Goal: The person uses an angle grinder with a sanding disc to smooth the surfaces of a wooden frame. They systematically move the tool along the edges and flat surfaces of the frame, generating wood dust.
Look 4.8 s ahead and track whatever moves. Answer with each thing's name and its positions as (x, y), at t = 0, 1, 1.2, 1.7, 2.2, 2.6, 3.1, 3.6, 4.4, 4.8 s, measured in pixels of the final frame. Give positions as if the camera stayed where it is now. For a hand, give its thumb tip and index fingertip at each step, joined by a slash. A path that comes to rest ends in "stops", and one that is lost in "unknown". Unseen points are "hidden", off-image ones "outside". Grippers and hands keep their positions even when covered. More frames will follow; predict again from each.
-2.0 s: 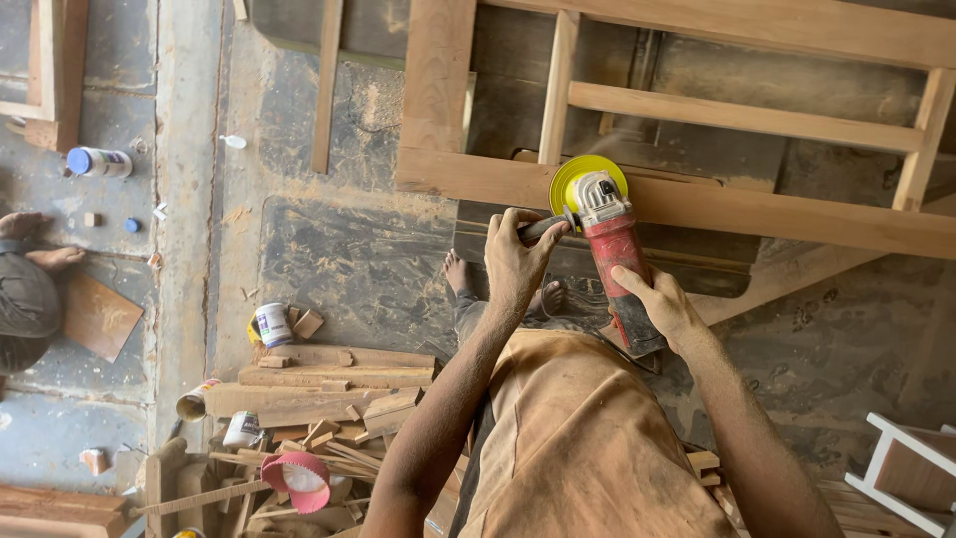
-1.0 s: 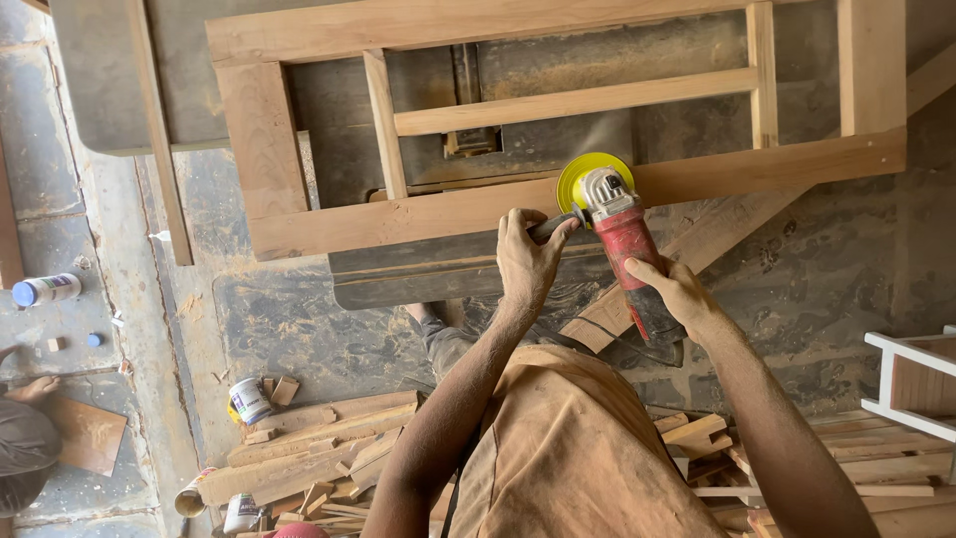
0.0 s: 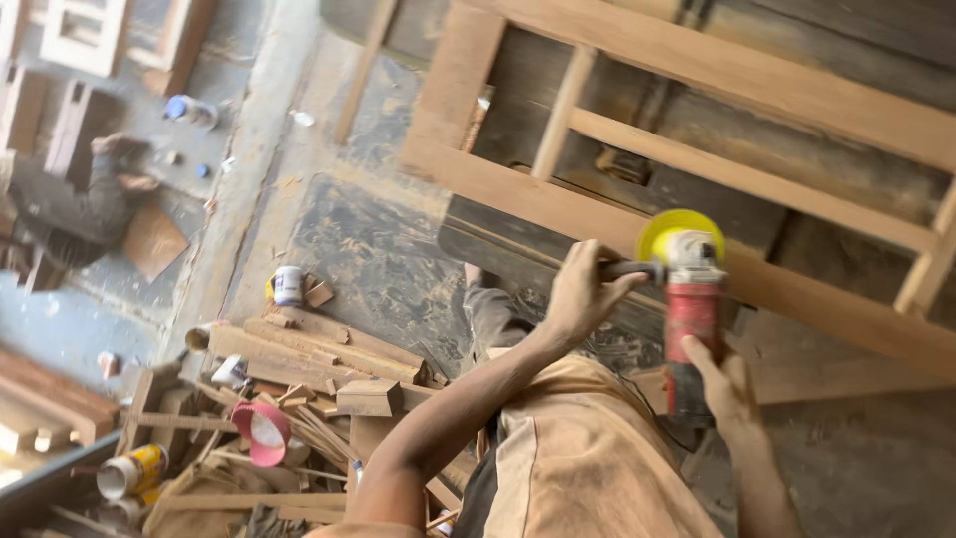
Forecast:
red angle grinder with yellow sanding disc: (692, 306) (481, 83) (496, 64) (468, 136) (457, 181) (448, 213) (481, 76) (456, 101) (442, 209) (437, 207)
left hand: (641, 279)/(611, 257) (439, 63)/(414, 76) (455, 43)/(430, 56) (426, 118)/(407, 128) (413, 169)/(394, 179) (400, 206)/(385, 218) (437, 60)/(419, 97) (412, 86)/(394, 128) (396, 196)/(384, 228) (389, 196)/(380, 228)
right hand: (689, 336)/(678, 336) (488, 100)/(495, 142) (499, 82)/(505, 124) (468, 147)/(478, 180) (454, 194)/(466, 224) (446, 224)/(458, 247) (483, 83)/(490, 132) (454, 104)/(465, 148) (440, 213)/(454, 244) (437, 214)/(453, 233)

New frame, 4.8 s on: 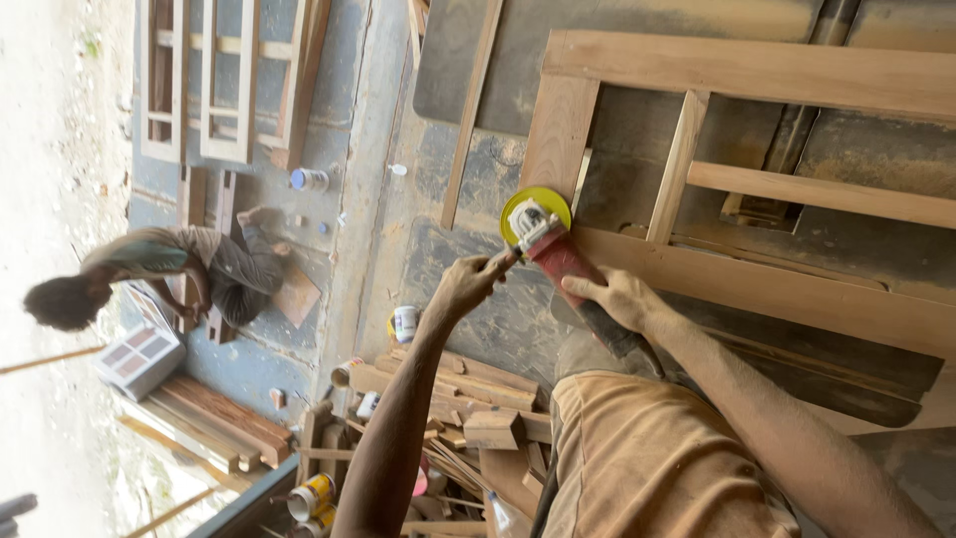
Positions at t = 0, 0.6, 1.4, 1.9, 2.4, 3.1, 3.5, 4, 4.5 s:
red angle grinder with yellow sanding disc: (562, 262) (584, 130) (562, 255) (563, 285) (618, 144) (605, 239) (615, 284) (607, 257) (662, 121)
left hand: (510, 255)/(499, 280) (531, 116)/(508, 156) (514, 249)/(497, 275) (513, 285)/(501, 307) (569, 130)/(541, 162) (559, 224)/(534, 252) (563, 273)/(549, 286) (550, 258)/(529, 250) (610, 120)/(574, 113)
right hand: (570, 278)/(582, 288) (588, 143)/(597, 181) (570, 279)/(578, 291) (572, 312)/(581, 318) (626, 165)/(630, 207) (617, 259)/(624, 289) (626, 314)/(628, 330) (616, 284)/(625, 290) (672, 152)/(679, 176)

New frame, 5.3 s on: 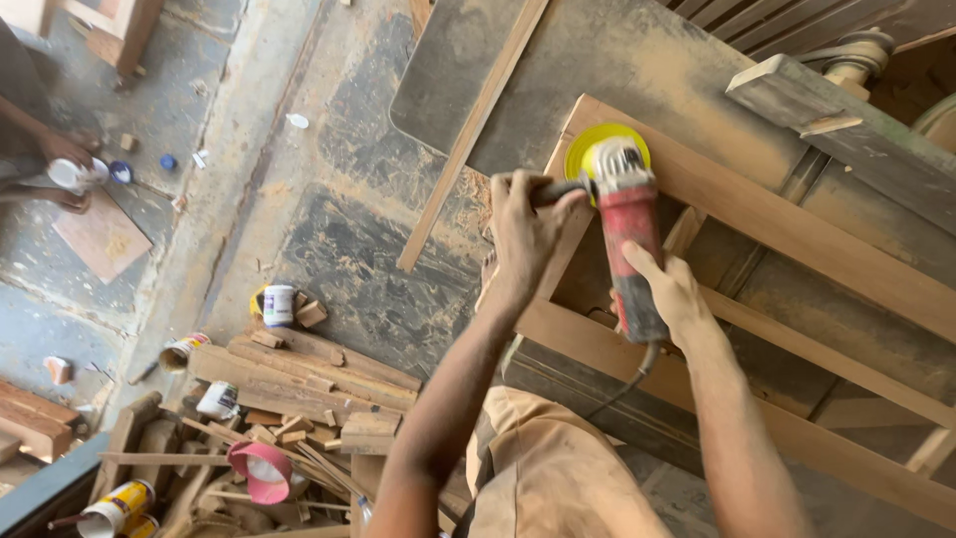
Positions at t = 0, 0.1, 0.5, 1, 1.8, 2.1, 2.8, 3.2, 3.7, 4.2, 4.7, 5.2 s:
red angle grinder with yellow sanding disc: (627, 220) (621, 222) (608, 215) (611, 213) (617, 196) (665, 222) (743, 265) (645, 229) (597, 268) (588, 297) (565, 348) (536, 382)
left hand: (580, 201)/(542, 184) (576, 199)/(538, 184) (560, 192)/(523, 176) (564, 193)/(526, 176) (568, 168)/(528, 150) (622, 192)/(583, 172) (711, 224)/(670, 201) (599, 202)/(559, 187) (550, 244)/(515, 232) (540, 274)/(503, 263) (518, 326)/(484, 315) (489, 365)/(458, 355)
right hand: (631, 250)/(623, 268) (629, 251)/(622, 266) (617, 246)/(611, 258) (619, 248)/(611, 261) (621, 225)/(611, 240) (665, 250)/(649, 273) (741, 292)/(716, 302) (646, 258)/(636, 273) (603, 294)/(593, 312) (592, 325)/(584, 341) (569, 373)/(561, 380) (541, 412)/(538, 415)

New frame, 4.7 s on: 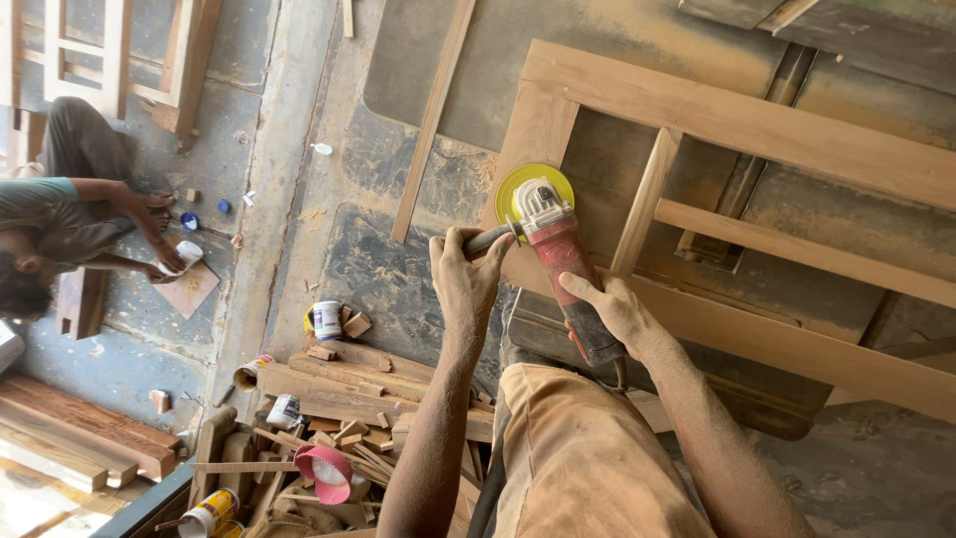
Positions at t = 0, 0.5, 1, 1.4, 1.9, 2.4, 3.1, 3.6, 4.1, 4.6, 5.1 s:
red angle grinder with yellow sanding disc: (560, 254) (540, 295) (550, 231) (579, 185) (553, 269) (521, 300) (543, 249) (508, 303) (530, 138) (599, 124) (668, 137)
left hand: (508, 238)/(478, 236) (489, 283)/(462, 280) (506, 214)/(473, 213) (530, 165)/(496, 166) (504, 259)/(474, 257) (477, 293)/(450, 293) (497, 240)/(465, 244) (461, 307)/(438, 313) (468, 144)/(447, 142) (535, 113)/(515, 106) (607, 123)/(583, 113)
right hand: (565, 275)/(567, 292) (547, 320)/(551, 331) (559, 257)/(559, 284) (582, 211)/(581, 251) (562, 301)/(561, 320) (537, 326)/(539, 339) (551, 278)/(552, 296) (517, 342)/(530, 336) (542, 182)/(549, 190) (603, 151)/(608, 185) (670, 164)/(662, 198)

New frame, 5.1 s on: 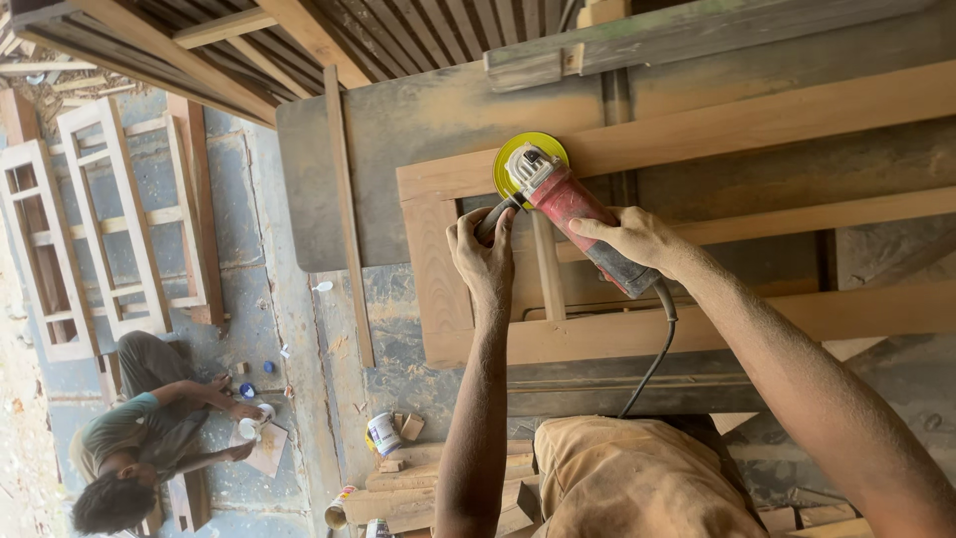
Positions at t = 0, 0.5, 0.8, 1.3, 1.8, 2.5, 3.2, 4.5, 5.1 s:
red angle grinder with yellow sanding disc: (566, 202) (641, 186) (687, 178) (739, 158) (794, 145) (902, 124) outside outside outside
left hand: (509, 214)/(488, 213) (582, 192)/(557, 190) (625, 177)/(598, 175) (674, 156)/(643, 156) (726, 141)/(693, 138) (834, 113)/(792, 112) outside/(910, 96) outside outside
right hand: (574, 227)/(592, 249) (655, 213)/(664, 241) (698, 204)/(707, 238) (751, 185)/(757, 222) (811, 171)/(800, 211) (914, 156)/(877, 191) outside outside outside

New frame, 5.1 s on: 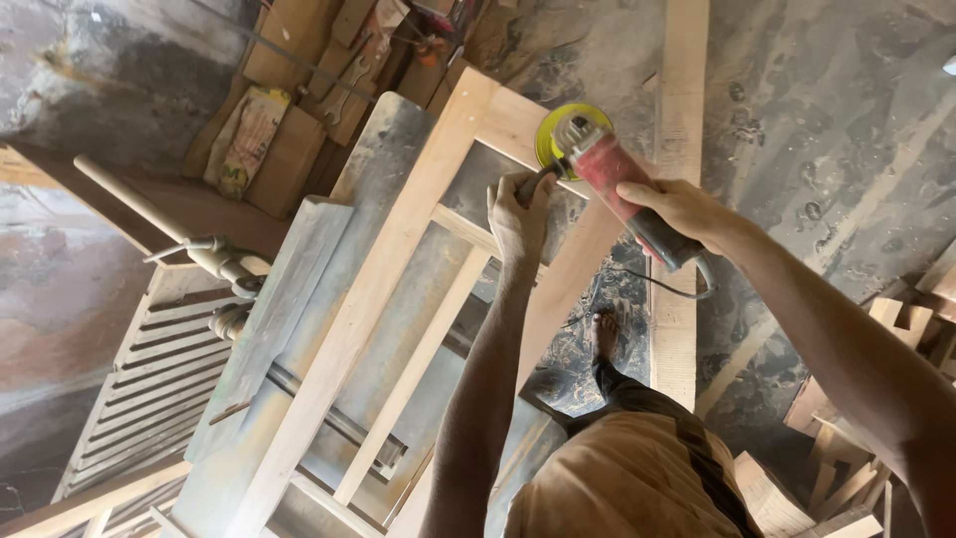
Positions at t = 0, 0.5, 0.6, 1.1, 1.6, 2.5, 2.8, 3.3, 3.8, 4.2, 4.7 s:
red angle grinder with yellow sanding disc: (608, 167) (661, 177) (675, 182) (724, 132) (618, 47) outside outside (572, 3) outside stops
left hand: (550, 181)/(530, 181) (602, 182)/(582, 180) (617, 175)/(591, 169) (739, 118)/(692, 96) (682, 90)/(655, 118) outside outside outside outside outside outside
right hand: (625, 191)/(625, 207) (676, 207)/(680, 213) (677, 214)/(685, 207) (723, 138)/(713, 149) (617, 59)/(604, 68) (558, 4)/(568, 24) (567, 10)/(581, 28) (570, 24)/(584, 42) (557, 9)/(567, 25) stops

